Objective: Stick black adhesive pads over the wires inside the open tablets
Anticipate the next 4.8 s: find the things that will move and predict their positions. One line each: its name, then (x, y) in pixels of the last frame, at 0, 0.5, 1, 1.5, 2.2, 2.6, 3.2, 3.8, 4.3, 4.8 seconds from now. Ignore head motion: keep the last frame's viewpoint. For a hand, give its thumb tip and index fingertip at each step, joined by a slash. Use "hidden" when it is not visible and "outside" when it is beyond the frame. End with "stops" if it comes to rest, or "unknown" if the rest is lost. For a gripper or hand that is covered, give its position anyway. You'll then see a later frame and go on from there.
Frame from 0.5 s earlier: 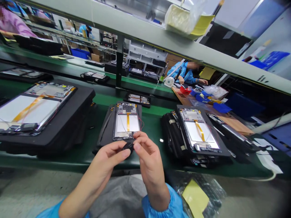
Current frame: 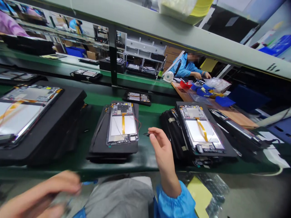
right hand: (151, 133)/(148, 132) (141, 132)/(137, 125) (136, 142)/(136, 130) (139, 145)/(136, 133) (133, 147)/(135, 132) (131, 149)/(133, 130) (132, 147)/(133, 130) (129, 148)/(132, 132) (131, 145)/(133, 130) (133, 142)/(133, 130)

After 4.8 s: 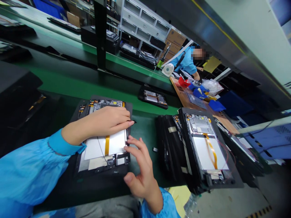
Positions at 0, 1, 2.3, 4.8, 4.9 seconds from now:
open tablet on black foam tray: (155, 97) (155, 97) (155, 97) (155, 97) (191, 69)
left hand: (132, 122)/(126, 127) (128, 127)/(126, 134) (128, 119)/(122, 127) unknown
right hand: (120, 180)/(122, 148) (116, 184)/(118, 144) (127, 135)/(124, 132) (156, 69)/(157, 72) (169, 81)/(171, 83)

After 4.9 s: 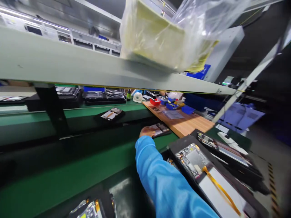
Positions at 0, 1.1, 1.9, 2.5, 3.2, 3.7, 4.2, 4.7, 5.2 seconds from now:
open tablet on black foam tray: (159, 130) (131, 133) outside outside stops
right hand: (143, 120)/(146, 119) (141, 124)/(141, 123) outside unknown

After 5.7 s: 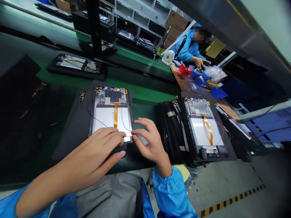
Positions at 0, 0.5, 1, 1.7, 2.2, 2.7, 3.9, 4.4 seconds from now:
small black adhesive pad: hidden (127, 146) (136, 127) (126, 134) (126, 134) (128, 135) (128, 135) hidden
left hand: (122, 152)/(125, 146) (124, 150)/(124, 148) (122, 154)/(121, 153) (124, 157)/(124, 151) (119, 160)/(119, 154) (120, 152)/(115, 151) (125, 161)/(114, 156) (115, 136)/(127, 124)
right hand: (136, 135)/(131, 135) (128, 145)/(128, 152) (142, 127)/(138, 128) (134, 138)/(125, 138) (139, 136)/(127, 136) (132, 150)/(129, 138) (129, 173)/(127, 156) (163, 131)/(158, 132)

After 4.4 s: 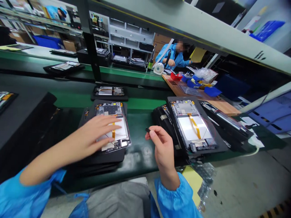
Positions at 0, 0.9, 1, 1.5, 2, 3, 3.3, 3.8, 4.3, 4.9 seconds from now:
small black adhesive pad: (148, 130) hidden hidden hidden hidden hidden hidden hidden (126, 119) (124, 121)
left hand: (113, 141)/(122, 130) (131, 118)/(126, 122) (132, 118)/(128, 122) (126, 122)/(131, 124) (131, 119)/(127, 123) (126, 116)/(128, 118) (126, 118)/(124, 120) (126, 116)/(123, 118) stops
right hand: (149, 130)/(147, 132) (128, 150)/(126, 139) (127, 151)/(125, 139) (124, 152)/(124, 136) (129, 148)/(126, 137) (126, 142)/(122, 136) (124, 143)/(121, 137) (125, 143)/(121, 137) (129, 120)/(126, 122) (128, 123)/(123, 124)

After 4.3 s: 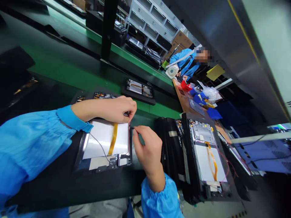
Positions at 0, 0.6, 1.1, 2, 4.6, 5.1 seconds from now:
open tablet on black foam tray: (108, 133) (108, 133) (108, 133) (108, 136) (135, 56) (135, 56)
open tablet on black foam tray: (140, 89) (140, 89) (140, 89) (140, 89) (116, 112) (121, 115)
right hand: (137, 130)/(132, 131) (134, 134)/(127, 132) (131, 137)/(124, 133) (131, 144)/(132, 126) (161, 65)/(160, 72) unknown

